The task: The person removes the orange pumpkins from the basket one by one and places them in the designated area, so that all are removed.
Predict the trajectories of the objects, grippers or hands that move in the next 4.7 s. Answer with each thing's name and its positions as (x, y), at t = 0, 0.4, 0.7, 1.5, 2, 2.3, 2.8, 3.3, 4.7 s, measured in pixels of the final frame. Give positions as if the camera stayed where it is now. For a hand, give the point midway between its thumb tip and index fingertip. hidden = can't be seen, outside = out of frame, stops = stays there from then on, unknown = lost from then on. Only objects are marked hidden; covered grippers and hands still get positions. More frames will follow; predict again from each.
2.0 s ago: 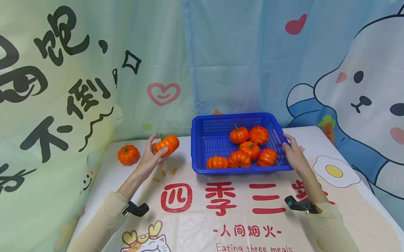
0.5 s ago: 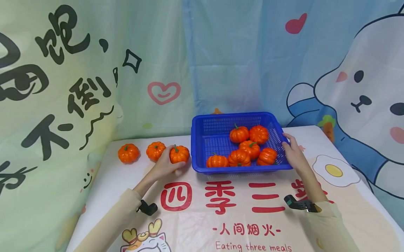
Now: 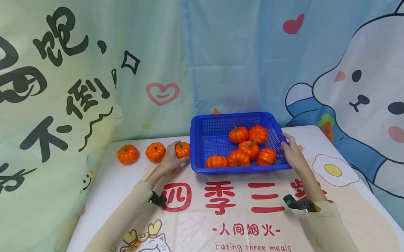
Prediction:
left hand: (189, 148) (189, 150) (189, 151) (187, 151) (181, 156) (182, 154) (192, 147) (201, 147) (240, 132)

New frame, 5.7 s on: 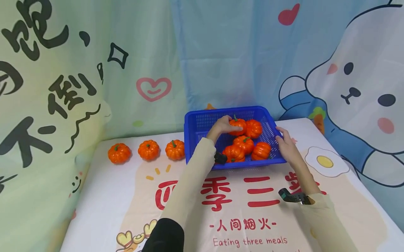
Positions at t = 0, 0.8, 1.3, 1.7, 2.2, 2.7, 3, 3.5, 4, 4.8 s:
small orange pumpkin: (237, 127) (257, 125) (234, 168) (215, 185) (190, 189) (128, 172) (115, 174) stops
left hand: (240, 123) (259, 124) (236, 164) (218, 183) (193, 185) (135, 170) (121, 171) stops

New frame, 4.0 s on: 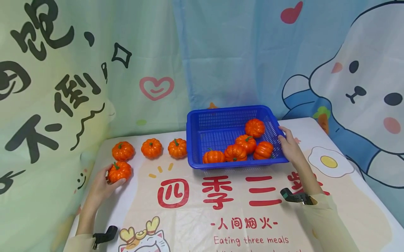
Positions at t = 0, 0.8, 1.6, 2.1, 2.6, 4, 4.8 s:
left hand: (126, 170) (126, 170) (122, 165) (144, 166) (167, 158) (235, 106) (258, 124)

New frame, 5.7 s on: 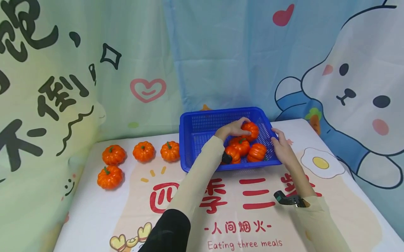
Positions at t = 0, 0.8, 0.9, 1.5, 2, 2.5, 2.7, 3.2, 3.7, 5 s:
small orange pumpkin: (250, 131) (250, 132) (250, 132) (250, 135) (248, 132) (244, 119) (241, 115) (233, 128) (191, 162) (142, 176)
left hand: (254, 128) (254, 128) (254, 128) (253, 129) (254, 126) (247, 116) (244, 113) (236, 125) (199, 161) (149, 173)

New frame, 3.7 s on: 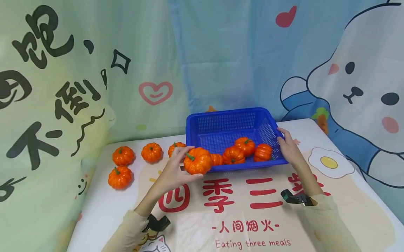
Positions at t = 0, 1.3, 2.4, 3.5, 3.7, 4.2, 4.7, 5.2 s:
small orange pumpkin: (198, 162) (150, 176) stops
left hand: (205, 160) (157, 173) (156, 170) (219, 154) (220, 156) (222, 156) stops

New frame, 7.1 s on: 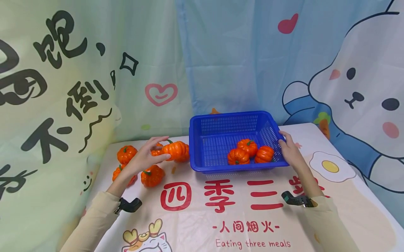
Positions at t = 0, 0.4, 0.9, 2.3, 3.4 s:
small orange pumpkin: (174, 151) (176, 151) (177, 151) (166, 150) (181, 174)
left hand: (176, 146) (177, 146) (179, 147) (174, 149) (189, 173)

